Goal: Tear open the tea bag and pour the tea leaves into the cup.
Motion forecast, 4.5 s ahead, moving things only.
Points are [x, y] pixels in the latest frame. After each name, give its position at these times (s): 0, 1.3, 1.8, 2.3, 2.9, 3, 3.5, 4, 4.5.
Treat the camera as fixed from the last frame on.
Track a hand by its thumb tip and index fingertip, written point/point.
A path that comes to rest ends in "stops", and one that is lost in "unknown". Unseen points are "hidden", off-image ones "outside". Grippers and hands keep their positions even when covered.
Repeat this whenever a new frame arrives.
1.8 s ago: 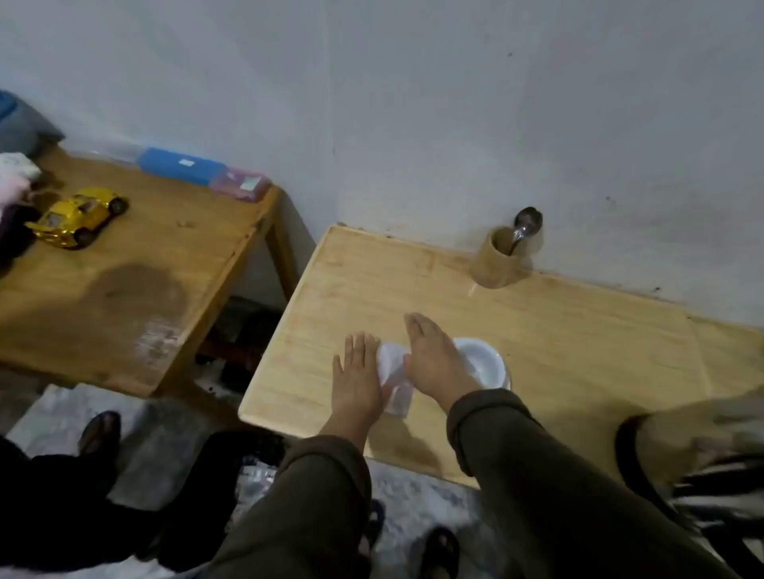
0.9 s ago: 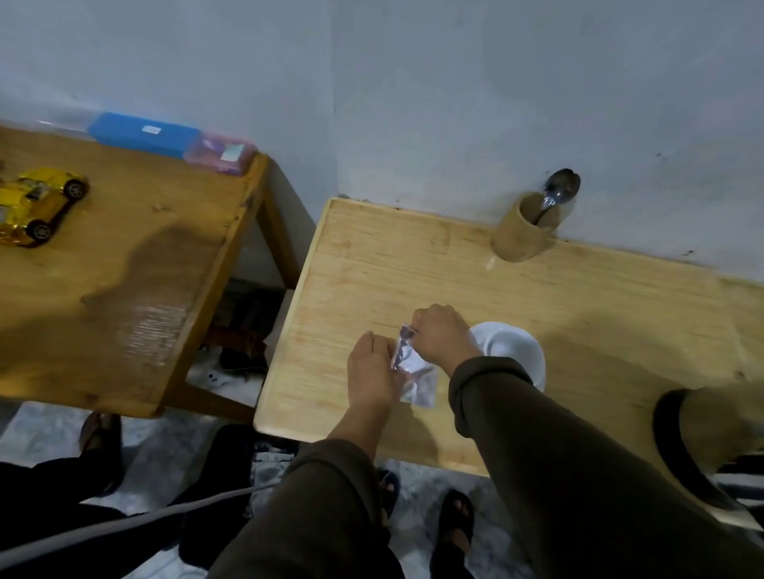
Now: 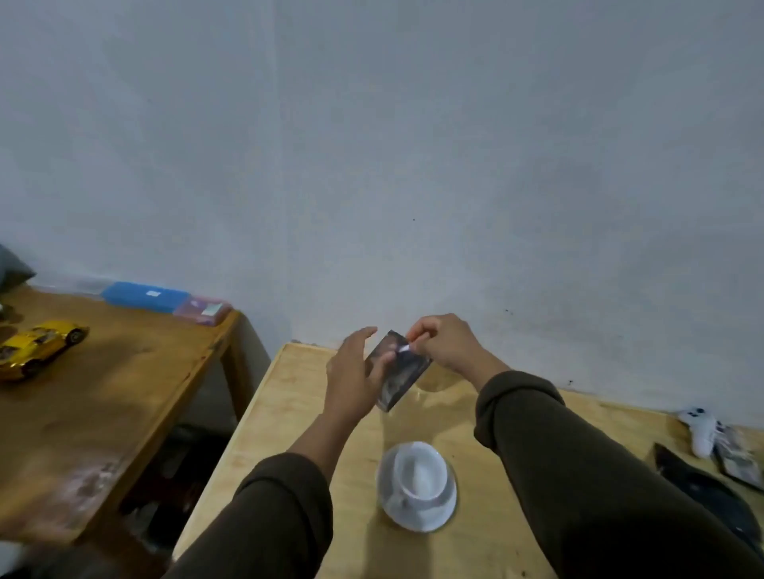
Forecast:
silver foil tea sachet: [398, 370] [434, 397] [408, 389] [400, 395] [405, 444] [407, 457] [414, 475] [424, 452] [429, 444]
left hand: [389, 350]/[377, 334] [421, 354]/[434, 368] [390, 353]/[406, 354] [376, 358]/[390, 356] [393, 401]/[400, 405] [396, 415]/[404, 422] [396, 453]/[394, 465] [398, 429]/[410, 439] [398, 426]/[412, 438]
right hand: [414, 343]/[406, 341] [429, 348]/[427, 356] [424, 365]/[422, 369] [447, 371]/[447, 376] [449, 429]/[435, 428] [446, 449]/[431, 446] [442, 472]/[436, 476] [438, 464]/[447, 478] [437, 454]/[443, 457]

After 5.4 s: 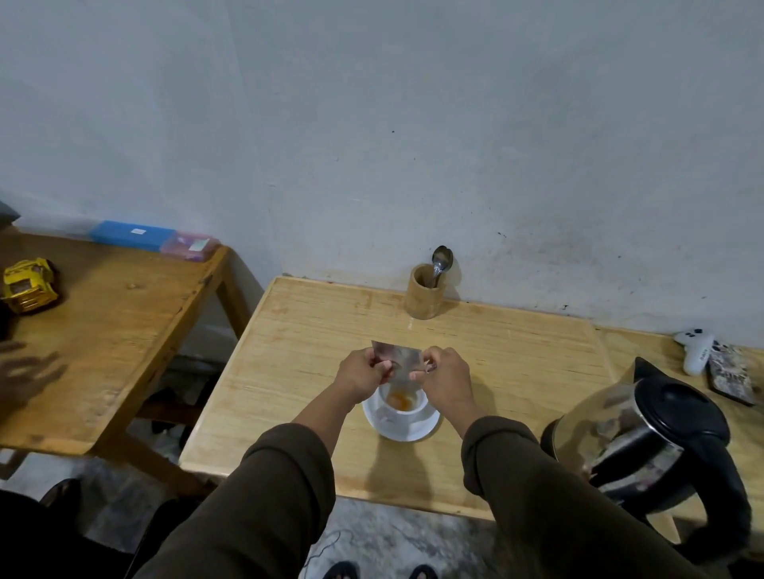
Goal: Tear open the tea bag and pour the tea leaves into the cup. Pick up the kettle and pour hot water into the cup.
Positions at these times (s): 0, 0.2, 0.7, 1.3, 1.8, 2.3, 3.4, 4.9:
silver foil tea sachet: [399, 365] [397, 364] [400, 366] [397, 368] [367, 364] [323, 404] [321, 410] [321, 410]
steel kettle with black handle: [642, 446] [642, 446] [642, 446] [642, 446] [642, 446] [642, 446] [642, 446] [554, 407]
left hand: [386, 365]/[390, 367] [385, 365]/[389, 366] [390, 368]/[392, 371] [385, 368]/[385, 373] [349, 363]/[349, 355] [303, 408]/[311, 400] [428, 484]/[401, 450] [408, 450]/[390, 444]
right hand: [413, 372]/[418, 365] [418, 370]/[426, 373] [423, 369]/[428, 376] [422, 362]/[421, 363] [393, 362]/[384, 365] [331, 422]/[326, 434] [531, 459]/[521, 432] [650, 437]/[656, 425]

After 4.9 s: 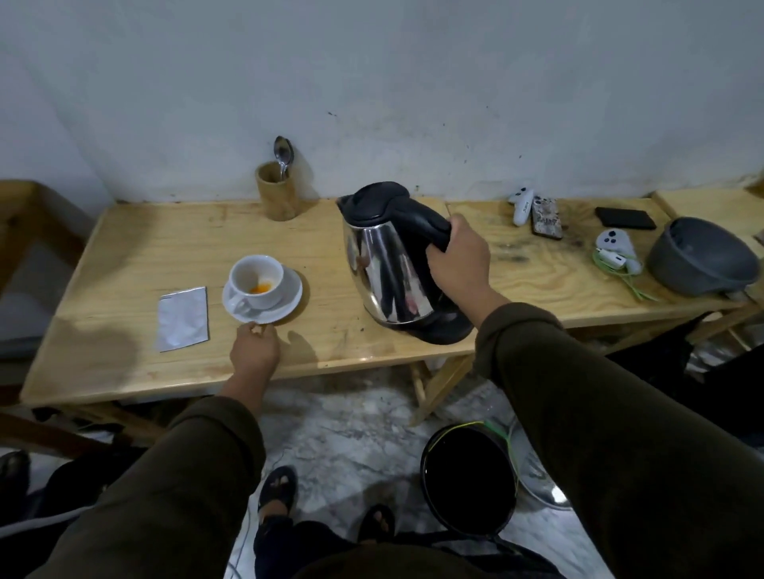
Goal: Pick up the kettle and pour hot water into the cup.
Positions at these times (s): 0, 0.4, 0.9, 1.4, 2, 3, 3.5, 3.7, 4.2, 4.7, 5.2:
steel kettle with black handle: [394, 260] [354, 280] [341, 281] [336, 278] [333, 276] [334, 274] [334, 274] [333, 275] [349, 277] [434, 266] [452, 271]
left hand: [268, 325]/[256, 329] [234, 298]/[244, 326] [237, 290]/[251, 319] [237, 291]/[255, 318] [240, 294]/[251, 320] [239, 291]/[247, 321] [240, 290]/[255, 320] [238, 294]/[248, 323] [273, 325]/[258, 319] [298, 339]/[275, 316] [299, 341]/[275, 315]
right hand: [434, 242]/[440, 233] [367, 232]/[368, 223] [322, 214]/[321, 206] [308, 207]/[306, 201] [298, 203]/[299, 199] [303, 203]/[303, 197] [306, 200]/[305, 197] [315, 201]/[313, 198] [368, 223]/[368, 211] [478, 268]/[485, 259] [496, 289]/[504, 281]

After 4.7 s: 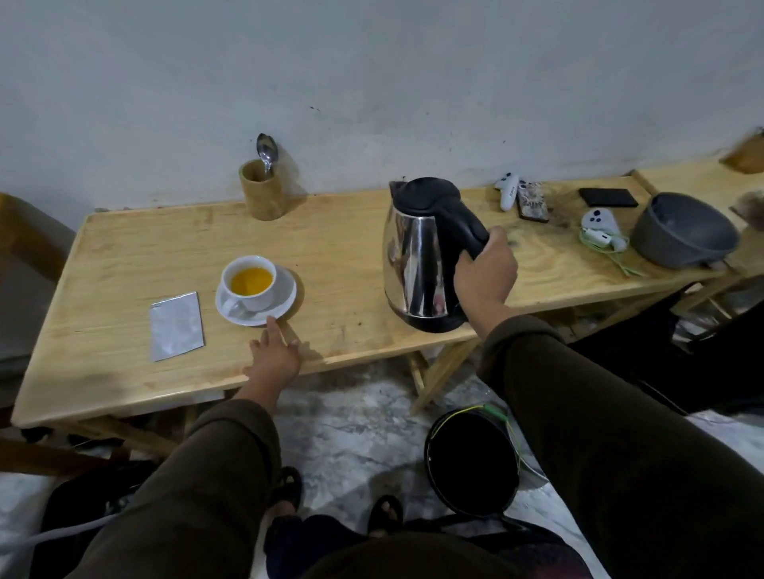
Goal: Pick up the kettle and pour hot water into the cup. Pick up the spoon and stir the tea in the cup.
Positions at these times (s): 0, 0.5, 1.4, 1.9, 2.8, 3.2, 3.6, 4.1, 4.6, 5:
steel kettle with black handle: [426, 254] [445, 258] [441, 262] [454, 243] stops
large metal spoon: [267, 166] [267, 166] [267, 166] [267, 166] [267, 166] [263, 157] [258, 147] [251, 134] [253, 178] [259, 276]
left hand: [295, 337]/[270, 316] [296, 340]/[270, 315] [281, 336]/[264, 317] [240, 332]/[228, 330] [230, 283]/[234, 307] [235, 288]/[233, 308] [234, 305]/[233, 308] [235, 298]/[235, 307] [232, 292]/[213, 278] [229, 296]/[215, 271]
right hand: [471, 253]/[477, 244] [490, 272]/[496, 264] [478, 297]/[509, 287] [379, 285]/[390, 279] [260, 165]/[267, 169] unknown

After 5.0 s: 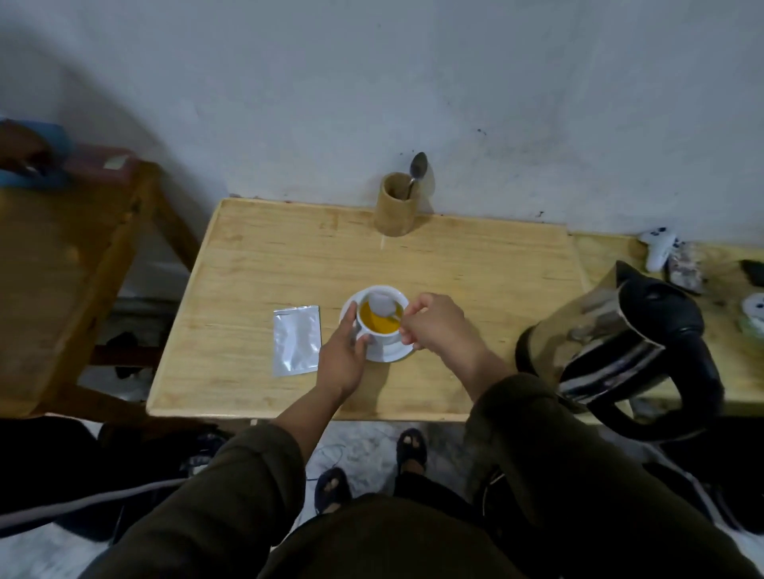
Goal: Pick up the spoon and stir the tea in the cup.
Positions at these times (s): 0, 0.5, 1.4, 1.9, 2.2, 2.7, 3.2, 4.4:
large metal spoon: [405, 322] [407, 304] [396, 301] [390, 300] [400, 295] [397, 295] [392, 293] [389, 301]
right hand: [410, 320]/[404, 320] [395, 291]/[401, 303] [393, 284]/[392, 292] [392, 288]/[390, 297] [398, 280]/[389, 287] [396, 282]/[388, 287] [392, 280]/[385, 286] [389, 282]/[388, 294]

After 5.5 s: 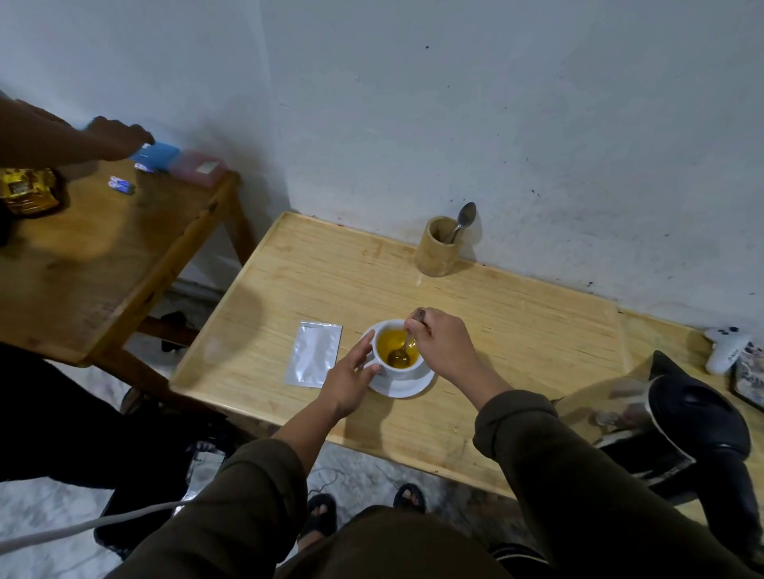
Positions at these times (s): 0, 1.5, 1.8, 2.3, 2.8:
large metal spoon: [408, 339] [428, 413] [461, 413] [464, 401] [464, 401]
right hand: [410, 318]/[407, 330] [440, 450]/[435, 443] [462, 447]/[458, 440] [474, 424]/[472, 423] [472, 424]/[472, 429]

